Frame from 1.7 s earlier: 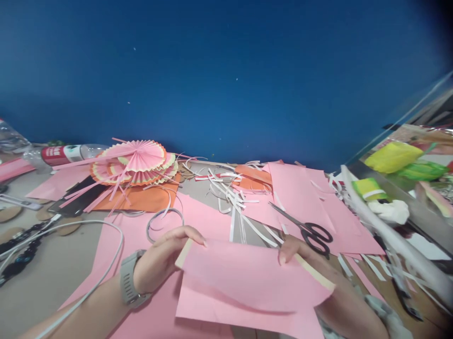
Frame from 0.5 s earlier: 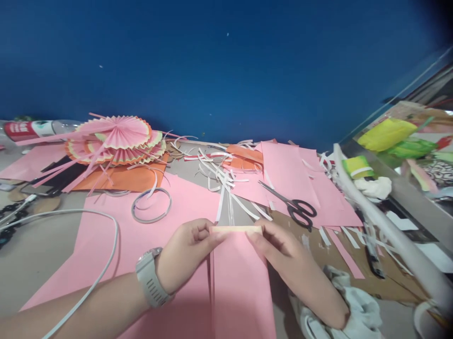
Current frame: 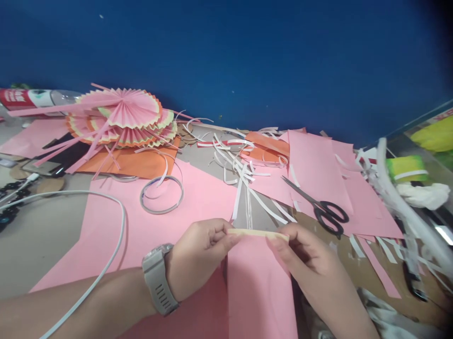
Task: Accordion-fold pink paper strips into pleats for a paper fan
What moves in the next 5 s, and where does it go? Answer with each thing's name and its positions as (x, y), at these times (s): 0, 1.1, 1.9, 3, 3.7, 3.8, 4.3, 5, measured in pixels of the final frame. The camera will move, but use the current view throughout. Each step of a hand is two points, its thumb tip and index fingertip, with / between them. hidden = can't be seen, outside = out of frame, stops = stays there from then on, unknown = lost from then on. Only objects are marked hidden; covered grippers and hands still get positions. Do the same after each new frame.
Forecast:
pink paper with yellow-edged ends: (260, 294) (259, 300) (251, 299) (266, 265) (249, 234) (250, 232) (240, 217) (248, 282)
left hand: (242, 232)/(236, 247) (240, 231)/(235, 248) (227, 221)/(223, 235) (256, 258)/(247, 249) (235, 227)/(216, 245) (234, 224)/(214, 242) (225, 215)/(210, 232) (241, 247)/(252, 227)
right hand: (272, 235)/(285, 255) (279, 232)/(293, 259) (264, 241)/(258, 242) (277, 237)/(280, 249) (270, 242)/(268, 255) (270, 241)/(272, 256) (269, 242)/(267, 244) (264, 253)/(282, 278)

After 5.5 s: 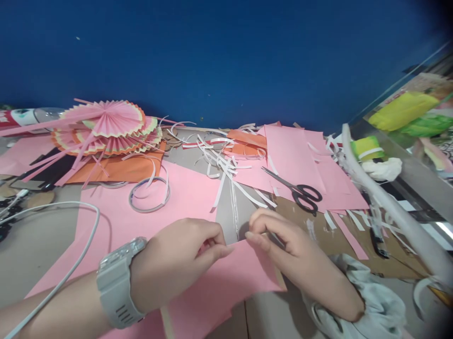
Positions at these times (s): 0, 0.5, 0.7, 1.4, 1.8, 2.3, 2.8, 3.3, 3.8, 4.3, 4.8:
pink paper with yellow-edged ends: (223, 282) (243, 243) (242, 237) (239, 214) (217, 223) (213, 231) (224, 255) (239, 289) (243, 293) (241, 298) (248, 299)
left hand: (230, 246)/(215, 260) (214, 217)/(199, 227) (209, 203)/(197, 214) (193, 193)/(198, 195) (146, 178)/(206, 176) (206, 198)/(215, 196) (218, 212)/(223, 226) (238, 248)/(240, 262) (238, 254)/(225, 272) (236, 252)/(227, 268) (233, 253)/(227, 280)
right hand: (249, 232)/(262, 248) (270, 204)/(278, 220) (271, 202)/(277, 217) (278, 208)/(268, 211) (260, 255)/(260, 257) (253, 269)/(226, 210) (223, 281)/(214, 272) (245, 234)/(256, 258) (260, 264)/(258, 275) (237, 244)/(256, 264) (240, 248)/(263, 264)

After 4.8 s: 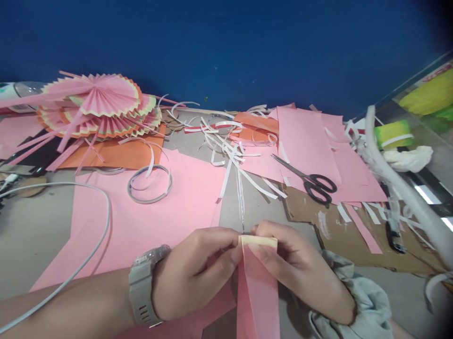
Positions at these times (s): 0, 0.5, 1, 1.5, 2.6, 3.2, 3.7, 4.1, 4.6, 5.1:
pink paper with yellow-edged ends: (258, 298) (257, 297) (254, 297) (251, 296) (246, 283) (240, 280) (236, 295) (237, 295) (236, 295) (228, 279)
left hand: (241, 248)/(235, 276) (239, 248)/(242, 272) (248, 248)/(239, 268) (241, 236)/(238, 266) (234, 222)/(226, 249) (232, 218)/(224, 244) (242, 251)/(235, 274) unknown
right hand: (249, 242)/(274, 259) (247, 240)/(270, 257) (245, 241)/(269, 255) (242, 241)/(271, 252) (247, 218)/(265, 240) (245, 224)/(266, 245) (245, 224)/(259, 246) (246, 222)/(260, 245) (248, 218)/(264, 242) (239, 226)/(246, 251)

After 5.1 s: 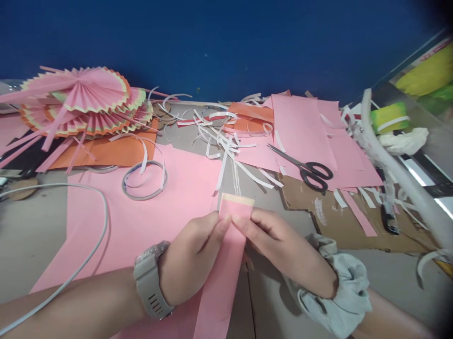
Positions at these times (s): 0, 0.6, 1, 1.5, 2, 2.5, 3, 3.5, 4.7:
pink paper with yellow-edged ends: (225, 268) (222, 265) (238, 235) (239, 232) (249, 243) (238, 227) (233, 218) (269, 187) (254, 181)
left hand: (231, 218)/(246, 247) (224, 209)/(219, 237) (239, 227)/(242, 244) (234, 221)/(244, 253) (241, 232)/(244, 267) (230, 220)/(235, 253) (227, 214)/(230, 241) (236, 220)/(238, 252) (228, 214)/(237, 248)
right hand: (234, 216)/(243, 240) (227, 228)/(244, 250) (243, 208)/(261, 231) (242, 211)/(261, 232) (240, 218)/(248, 238) (234, 221)/(252, 242) (228, 231)/(244, 248) (247, 209)/(254, 234) (226, 230)/(239, 256)

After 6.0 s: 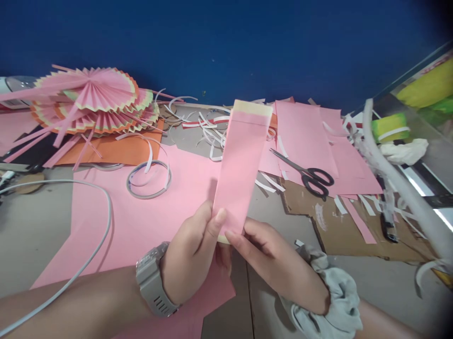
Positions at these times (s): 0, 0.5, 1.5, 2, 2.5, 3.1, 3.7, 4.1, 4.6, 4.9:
pink paper with yellow-edged ends: (239, 172) (223, 185) (217, 187) (243, 190) (241, 214) (254, 218) (242, 241) (234, 236) (230, 228) (231, 231)
left hand: (226, 212)/(228, 233) (245, 229)/(243, 218) (191, 151)/(189, 160) (202, 173)/(196, 189) (221, 205)/(215, 168) (249, 241)/(244, 198) (240, 222)/(260, 231) (244, 230)/(250, 219) (235, 213)/(248, 205) (236, 217)/(247, 222)
right hand: (226, 228)/(229, 263) (232, 234)/(241, 251) (261, 202)/(270, 223) (297, 177)/(308, 199) (279, 184)/(275, 188) (250, 221)/(240, 202) (265, 228)/(235, 220) (255, 250)/(229, 215) (250, 220)/(235, 207) (244, 229)/(235, 231)

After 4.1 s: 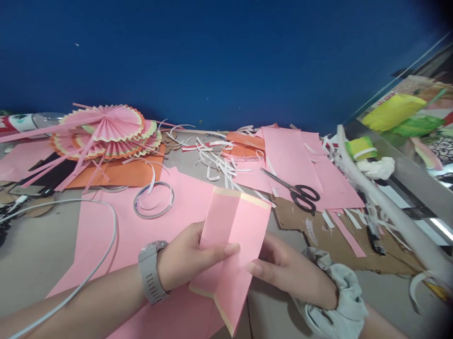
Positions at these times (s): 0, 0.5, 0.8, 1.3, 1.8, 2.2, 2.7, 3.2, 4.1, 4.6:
pink paper with yellow-edged ends: (230, 252) (227, 244) (228, 248) (231, 260) (227, 267) (219, 268) (220, 272) (220, 279) (233, 301) (231, 291)
left hand: (238, 246)/(245, 235) (230, 230)/(242, 222) (232, 234)/(242, 239) (251, 284)/(255, 287) (234, 236)/(258, 280) (235, 231)/(248, 285) (235, 239)/(251, 272) (237, 236)/(253, 276) (237, 256)/(249, 274) (231, 243)/(228, 269)
right hand: (248, 264)/(224, 232) (244, 236)/(230, 225) (239, 245)/(231, 248) (231, 269)/(228, 238) (245, 240)/(246, 242) (235, 244)/(231, 248) (247, 223)/(251, 240) (246, 223)/(247, 244) (247, 257)/(273, 274) (237, 247)/(262, 259)

